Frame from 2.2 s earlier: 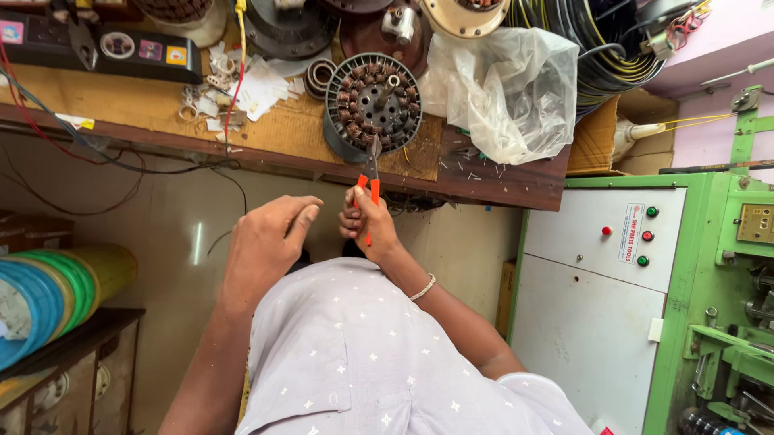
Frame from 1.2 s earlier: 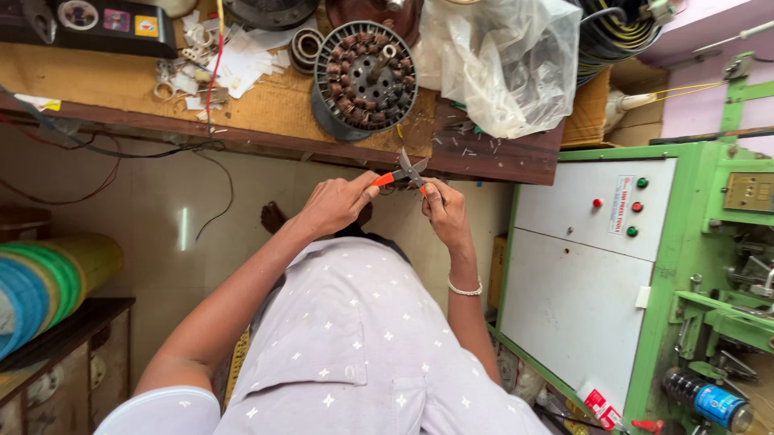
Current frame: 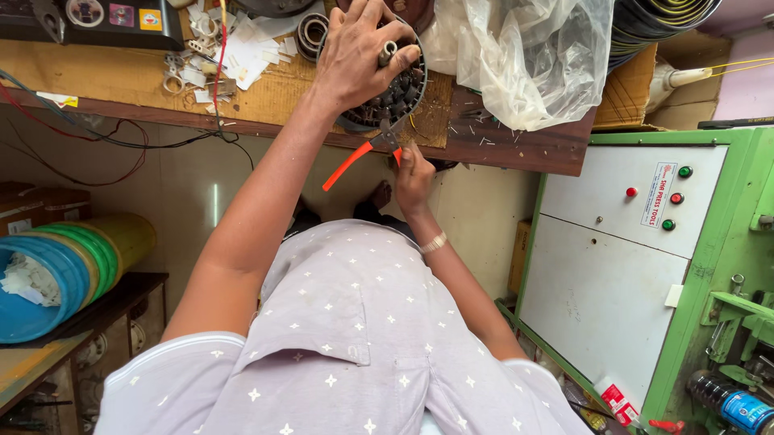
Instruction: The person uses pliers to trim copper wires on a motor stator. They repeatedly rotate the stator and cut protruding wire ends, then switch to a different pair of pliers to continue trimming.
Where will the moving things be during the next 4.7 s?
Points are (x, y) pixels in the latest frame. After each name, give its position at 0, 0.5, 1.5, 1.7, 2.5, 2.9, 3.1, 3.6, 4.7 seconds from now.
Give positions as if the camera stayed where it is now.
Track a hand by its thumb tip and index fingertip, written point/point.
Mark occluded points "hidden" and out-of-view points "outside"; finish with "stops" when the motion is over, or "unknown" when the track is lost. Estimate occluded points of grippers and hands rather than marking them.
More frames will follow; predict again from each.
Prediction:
orange-handled cutting pliers: (382, 145) (379, 142) (386, 143) (388, 142) (395, 151) (403, 144) (421, 150) (427, 146) (395, 154)
left hand: (416, 55)/(406, 39) (401, 50)/(408, 39) (363, 199)/(350, 212) (373, 199)/(350, 209) (354, 216)/(348, 198) (355, 202)/(349, 187) (388, 171)/(390, 160) (399, 165)/(405, 157) (411, 60)/(396, 32)
right hand: (407, 147)/(401, 153) (396, 154)/(406, 146) (398, 153)/(373, 147) (410, 146)/(361, 161) (386, 155)/(378, 172) (392, 154)/(408, 147) (413, 154)/(402, 155) (444, 158)/(428, 179) (419, 161)/(404, 190)

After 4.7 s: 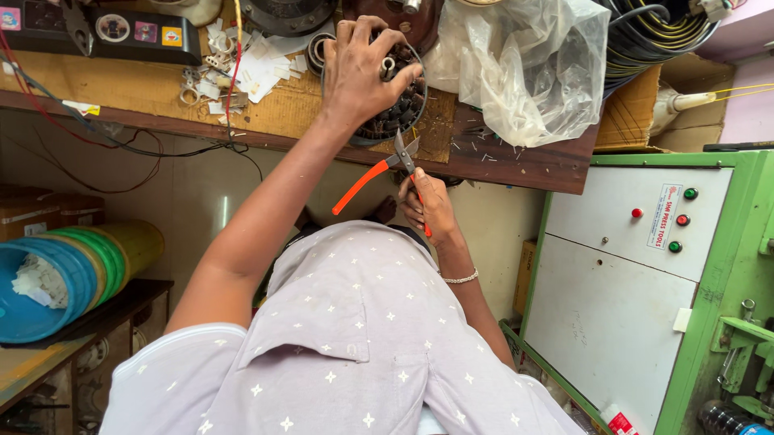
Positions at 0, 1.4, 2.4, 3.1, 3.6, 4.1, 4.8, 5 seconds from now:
orange-handled cutting pliers: (398, 163) (392, 160) (388, 165) (397, 155) (439, 192) (464, 154) (438, 162) (411, 162)
copper-wound motor stator: (379, 87) (389, 96) (390, 82) (390, 82) (396, 65) (391, 76) stops
left hand: (414, 74)/(401, 48) (414, 75)/(425, 61) (365, 204)/(358, 210) (349, 156)/(347, 148) (420, 100)/(385, 23) (405, 177)/(407, 165) (392, 171)/(387, 146) (376, 128)/(369, 86)
right hand: (421, 170)/(406, 199) (407, 167)/(409, 177) (402, 175)/(361, 177) (388, 163)/(399, 156) (432, 191)/(414, 196) (475, 169)/(454, 143) (452, 183)/(444, 170) (432, 178)/(420, 169)

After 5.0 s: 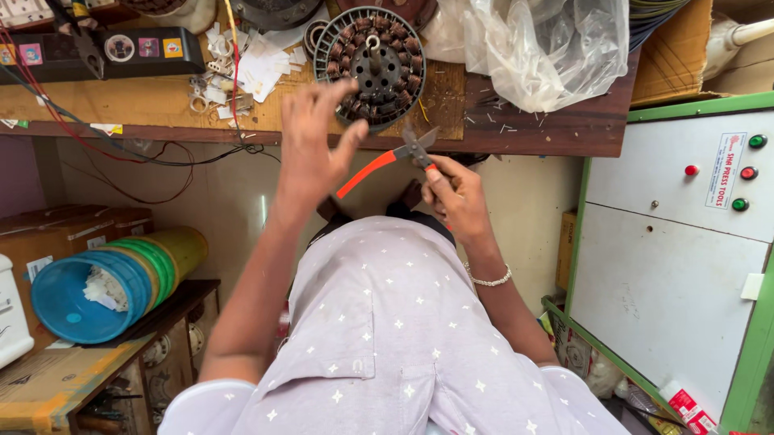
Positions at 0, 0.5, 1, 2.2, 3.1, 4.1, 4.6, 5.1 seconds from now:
orange-handled cutting pliers: (409, 155) (381, 148) (376, 144) (376, 156) (368, 164) (462, 129) (437, 91) (420, 82)
copper-wound motor stator: (371, 68) (368, 77) (372, 86) (369, 75) stops
left hand: (363, 125)/(349, 82) (398, 62)/(390, 26) (405, 58)/(403, 30) (368, 73)/(346, 39) (350, 197)/(350, 190) (380, 203)/(379, 189) (378, 205)/(379, 189) (387, 202)/(384, 186)
right hand: (432, 170)/(420, 160) (413, 157)/(398, 153) (409, 153)/(405, 157) (414, 159)/(403, 150) (390, 160)/(378, 177) (444, 133)/(469, 109) (511, 114)/(509, 98) (411, 120)/(429, 80)

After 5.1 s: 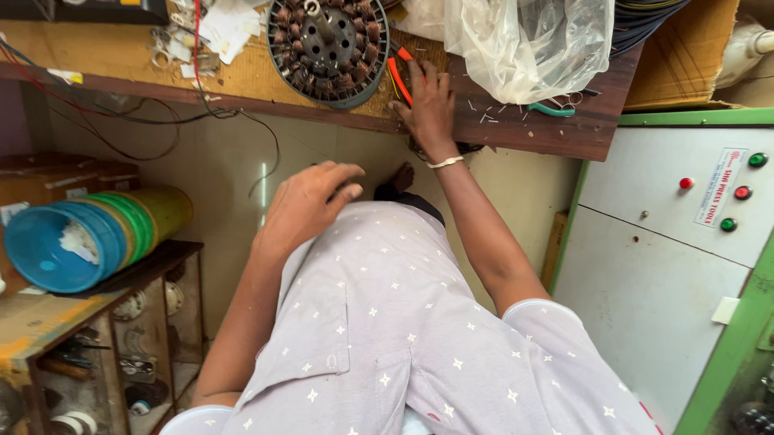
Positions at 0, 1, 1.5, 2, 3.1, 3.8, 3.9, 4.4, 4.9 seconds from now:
orange-handled cutting pliers: (400, 68) (278, 78) (272, 47) stops
copper-wound motor stator: (328, 41) (328, 41) (377, 42) (402, 45) (348, 56) (360, 51) stops
left hand: (356, 189)/(356, 172) (273, 166)/(279, 162) (381, 80)/(376, 32) (382, 7)/outside (235, 87)/(225, 62) (283, 111)/(295, 115) (288, 116)/(302, 120) (291, 101)/(307, 105) (321, 129)/(323, 123)
right hand: (397, 107)/(419, 66) (293, 99)/(304, 77) (432, 180)/(426, 175) (499, 116)/(464, 76) (365, 51)/(362, 9) (422, 107)/(428, 91) (425, 103)/(430, 79) (525, 30)/(535, 24) (541, 126)/(554, 102)

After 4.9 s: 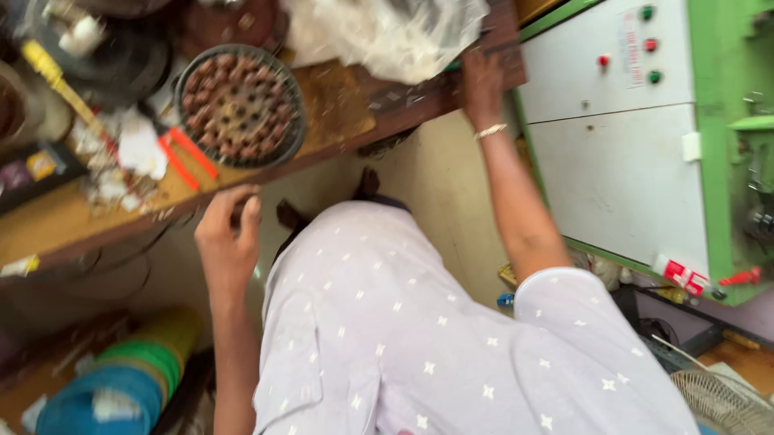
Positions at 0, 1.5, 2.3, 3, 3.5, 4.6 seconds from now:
copper-wound motor stator: (239, 108) (256, 123) (266, 128) (271, 124) stops
green-handled long-nose pliers: (457, 65) (338, 147) (336, 167) (346, 159) (340, 156) (365, 165)
left hand: (254, 201)/(254, 194) (253, 102)/(230, 69) (266, 107)/(251, 68) (269, 107)/(256, 67) (268, 103)/(254, 65) (278, 96)/(282, 57)
right hand: (463, 86)/(463, 60) (350, 156)/(341, 134) (343, 185)/(331, 168) (346, 174)/(342, 142) (340, 160)/(347, 156) (377, 176)/(373, 149)

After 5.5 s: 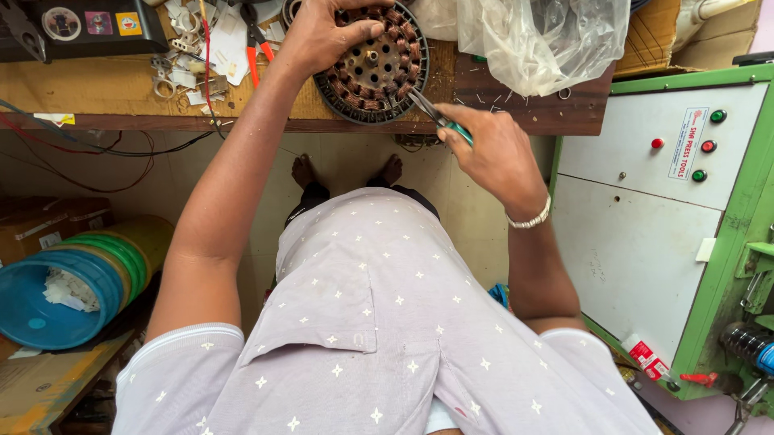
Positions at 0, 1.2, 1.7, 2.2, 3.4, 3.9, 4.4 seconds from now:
copper-wound motor stator: (373, 62) (366, 58) (368, 56) (369, 54) (379, 41) stops
green-handled long-nose pliers: (441, 120) (419, 128) (414, 129) (417, 120) (434, 102) (567, 173) (544, 161)
left hand: (381, 32)/(381, 2) (372, 33)/outside (376, 28)/outside (375, 29)/outside (379, 7)/outside (376, 1)/outside (376, 7)/outside
right hand: (445, 137)/(445, 110) (406, 144)/(407, 147) (409, 152)/(405, 116) (399, 128)/(404, 131) (449, 97)/(445, 88) (601, 164)/(572, 151) (568, 158)/(546, 149)

